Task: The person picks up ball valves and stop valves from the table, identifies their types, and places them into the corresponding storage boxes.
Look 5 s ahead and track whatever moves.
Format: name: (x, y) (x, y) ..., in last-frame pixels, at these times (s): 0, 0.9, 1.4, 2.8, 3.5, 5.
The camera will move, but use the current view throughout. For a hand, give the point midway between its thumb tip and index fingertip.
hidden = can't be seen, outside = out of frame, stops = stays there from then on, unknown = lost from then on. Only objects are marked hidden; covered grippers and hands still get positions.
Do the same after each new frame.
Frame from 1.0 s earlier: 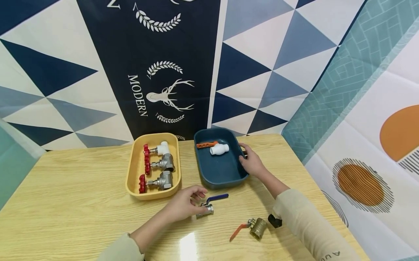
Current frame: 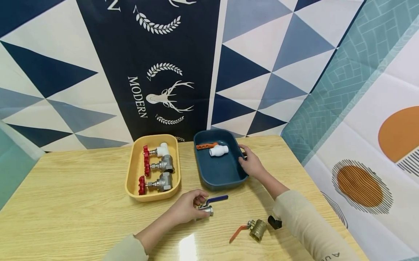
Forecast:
silver ball valve with blue lever: (208, 209) (208, 209) (208, 209) (208, 209) (205, 199) (208, 174)
left hand: (215, 206) (217, 208) (217, 209) (219, 210) (217, 199) (219, 174)

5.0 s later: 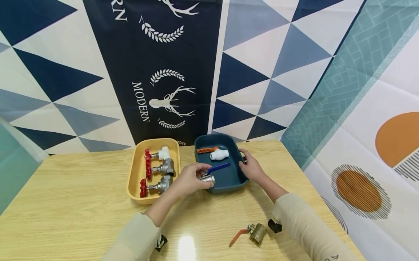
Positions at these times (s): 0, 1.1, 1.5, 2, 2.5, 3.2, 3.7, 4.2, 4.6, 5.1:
silver ball valve with blue lever: (208, 177) (213, 170) (215, 167) (217, 165) (218, 164) stops
left hand: (219, 177) (224, 170) (225, 167) stops

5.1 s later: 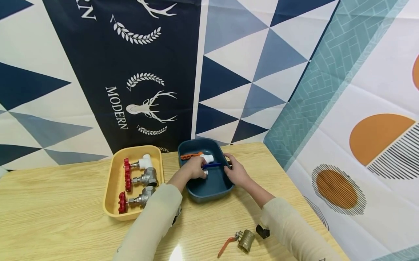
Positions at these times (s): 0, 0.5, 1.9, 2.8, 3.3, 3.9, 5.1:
silver ball valve with blue lever: (206, 170) (206, 171) (206, 173) (213, 176) stops
left hand: (213, 171) (213, 172) (213, 174) (219, 173) (223, 175) (226, 185) (249, 223)

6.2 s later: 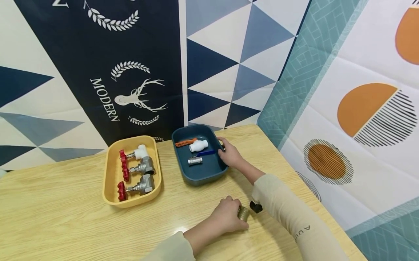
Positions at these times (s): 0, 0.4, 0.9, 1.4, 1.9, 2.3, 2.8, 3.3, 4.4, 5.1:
brass ball valve with red-orange lever: (242, 213) (244, 217) (231, 204) (210, 177) (196, 156) (194, 145) (190, 133) (188, 128) (193, 128) (192, 130)
left hand: (251, 221) (251, 222) (244, 206) (223, 178) (208, 155) (206, 143) (202, 132) (201, 128) (205, 129) (203, 132)

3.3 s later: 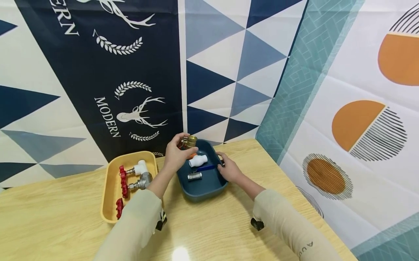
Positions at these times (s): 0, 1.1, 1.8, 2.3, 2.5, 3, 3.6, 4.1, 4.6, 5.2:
brass ball valve with red-orange lever: (188, 141) (192, 142) (191, 144) (195, 145) (196, 146) (196, 147) stops

